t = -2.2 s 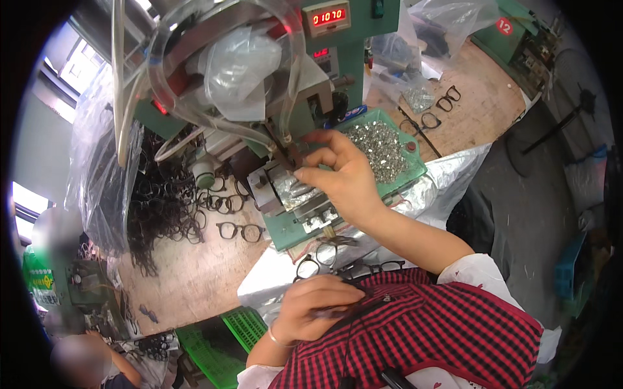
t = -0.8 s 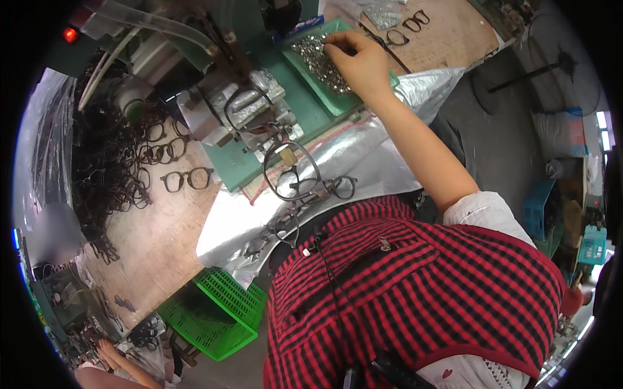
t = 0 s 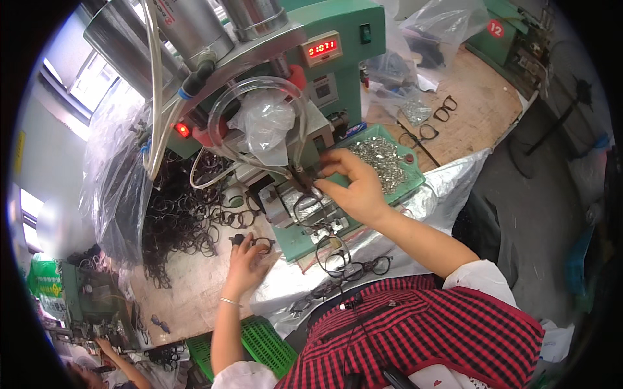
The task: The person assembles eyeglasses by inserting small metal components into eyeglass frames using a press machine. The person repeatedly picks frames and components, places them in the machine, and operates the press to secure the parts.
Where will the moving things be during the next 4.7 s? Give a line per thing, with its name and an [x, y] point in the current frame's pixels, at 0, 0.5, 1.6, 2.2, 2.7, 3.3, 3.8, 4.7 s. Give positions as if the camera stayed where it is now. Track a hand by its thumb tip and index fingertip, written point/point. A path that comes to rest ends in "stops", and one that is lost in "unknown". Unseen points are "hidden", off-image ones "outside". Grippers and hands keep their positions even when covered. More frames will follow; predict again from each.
small black pressing block: [237, 239] [233, 233] hidden hidden [230, 256] [283, 216] [315, 212] hidden
dark eyeglass frame: [255, 244] [249, 232] [322, 229] [322, 229] [322, 229] [322, 229] hidden hidden
dark eyeglass frame: hidden hidden hidden [227, 243] [223, 252] [307, 225] [354, 210] [353, 195]
left hand: [255, 260]/[259, 245] [234, 256]/[238, 250] [187, 251]/[183, 248] [225, 243]/[222, 250] [210, 248]/[218, 248] [305, 240]/[305, 232] [333, 243]/[337, 228] [186, 262]/[182, 261]
right hand: [317, 185]/[320, 159] [312, 197]/[311, 162] [373, 156]/[370, 150] [405, 174]/[402, 167] [317, 185]/[319, 161] [345, 187]/[338, 165] [377, 163]/[376, 157] [376, 153]/[374, 147]

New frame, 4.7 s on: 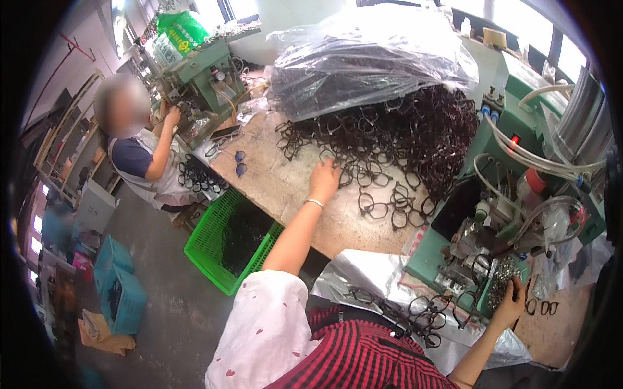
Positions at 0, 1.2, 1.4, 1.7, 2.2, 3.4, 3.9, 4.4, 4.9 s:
dark eyeglass frame: [336, 167] [487, 279] [479, 283] [474, 283] [475, 288] [475, 288] hidden hidden hidden
dark eyeglass frame: hidden hidden hidden hidden [402, 211] [427, 219] [453, 276] [462, 295] [472, 297]
left hand: [337, 165]/[334, 160] [472, 286]/[479, 285] [465, 297]/[478, 296] [464, 300]/[478, 296] [386, 212]/[391, 202] [438, 219]/[445, 214] [466, 289]/[477, 290] [460, 303]/[481, 299] [383, 197]/[376, 181]
right hand: [513, 286]/[515, 281] [499, 278]/[508, 262] [504, 291]/[510, 286] [500, 283]/[506, 277] [521, 282]/[523, 279] [495, 257]/[512, 244] [506, 286]/[514, 281] [499, 288]/[507, 285] [517, 282]/[519, 278]

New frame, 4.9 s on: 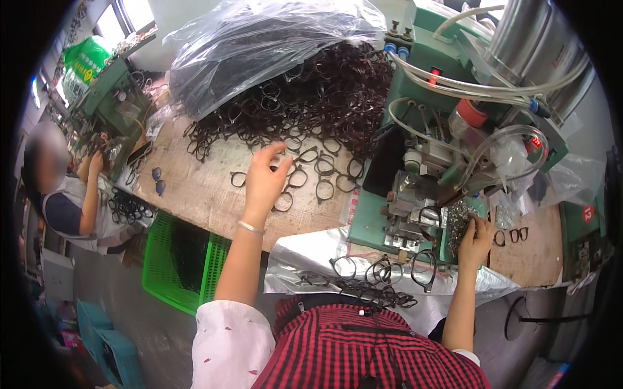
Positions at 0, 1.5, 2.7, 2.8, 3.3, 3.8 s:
small black pressing block: hidden [409, 160] [419, 229] [422, 225] [378, 203] hidden
dark eyeglass frame: [290, 191] [414, 169] [428, 244] [431, 237] [429, 246] [429, 246]
dark eyeglass frame: [247, 179] [247, 179] [247, 179] [247, 179] [247, 179] [265, 149]
left hand: [298, 168]/[287, 153] [417, 173]/[425, 149] [410, 259]/[425, 259] [414, 257]/[431, 252] [381, 237]/[401, 230] [274, 156]/[272, 152]
right hand: [471, 223]/[473, 218] [440, 206]/[458, 186] [470, 225]/[473, 226] [472, 223]/[475, 224] [471, 218]/[475, 215] [472, 216]/[473, 209]

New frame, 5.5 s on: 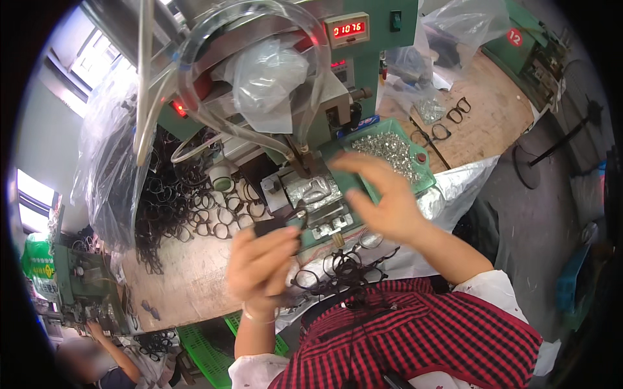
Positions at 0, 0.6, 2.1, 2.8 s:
small black pressing block: [270, 228] [310, 216] hidden [308, 214]
dark eyeglass frame: [294, 233] [335, 225] [339, 213] hidden
dark eyeglass frame: hidden hidden [225, 220] [324, 221]
left hand: [292, 251]/[293, 245] [321, 245]/[326, 233] [224, 227]/[224, 220] [329, 237]/[333, 229]
right hand: [350, 196]/[339, 165] [371, 154]/[371, 148] [337, 171]/[342, 151] [375, 164]/[375, 155]

